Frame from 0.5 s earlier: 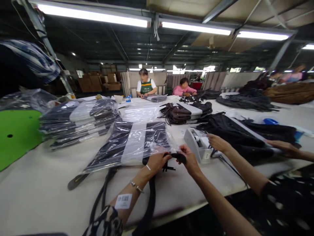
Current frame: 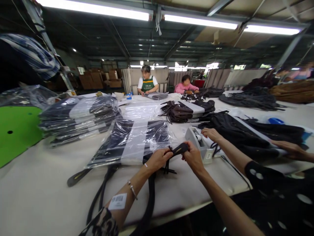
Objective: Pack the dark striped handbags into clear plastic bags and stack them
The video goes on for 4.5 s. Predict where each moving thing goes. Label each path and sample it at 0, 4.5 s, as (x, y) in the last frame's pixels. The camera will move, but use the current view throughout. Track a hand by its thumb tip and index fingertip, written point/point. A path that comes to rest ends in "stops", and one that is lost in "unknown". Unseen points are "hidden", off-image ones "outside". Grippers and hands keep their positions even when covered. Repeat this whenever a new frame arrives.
dark handbag with pale stripe: (136, 144) (130, 147)
clear plastic bag: (134, 141) (134, 166)
left hand: (174, 154)/(176, 155) (147, 234)/(158, 219)
right hand: (183, 151)/(181, 147) (177, 177)/(175, 173)

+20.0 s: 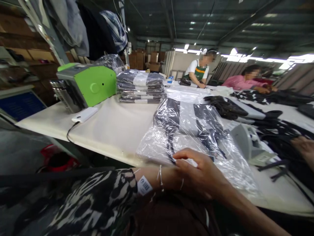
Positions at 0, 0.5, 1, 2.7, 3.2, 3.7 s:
white barcode sticker: hidden (153, 171) (152, 160) (174, 105) (174, 107) hidden
right hand: (179, 162)/(175, 159) (157, 170)/(153, 165) (154, 162)/(153, 156) (174, 105)/(173, 105) (173, 105)/(173, 101) (166, 110)/(169, 107)

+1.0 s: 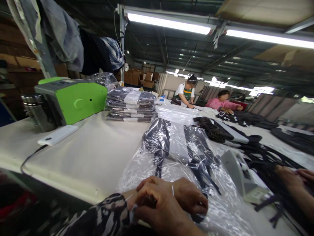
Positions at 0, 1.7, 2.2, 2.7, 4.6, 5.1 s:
dark handbag with pale stripe: (178, 144) (178, 144) (178, 144) (178, 144) hidden (183, 141)
clear plastic bag: (178, 163) (178, 163) (178, 163) (178, 163) hidden (170, 159)
white barcode sticker: (132, 214) (165, 126) (165, 128) hidden hidden hidden
right hand: (135, 216)/(134, 207) (165, 126)/(164, 126) (164, 126)/(164, 122) (157, 132)/(160, 128) unknown

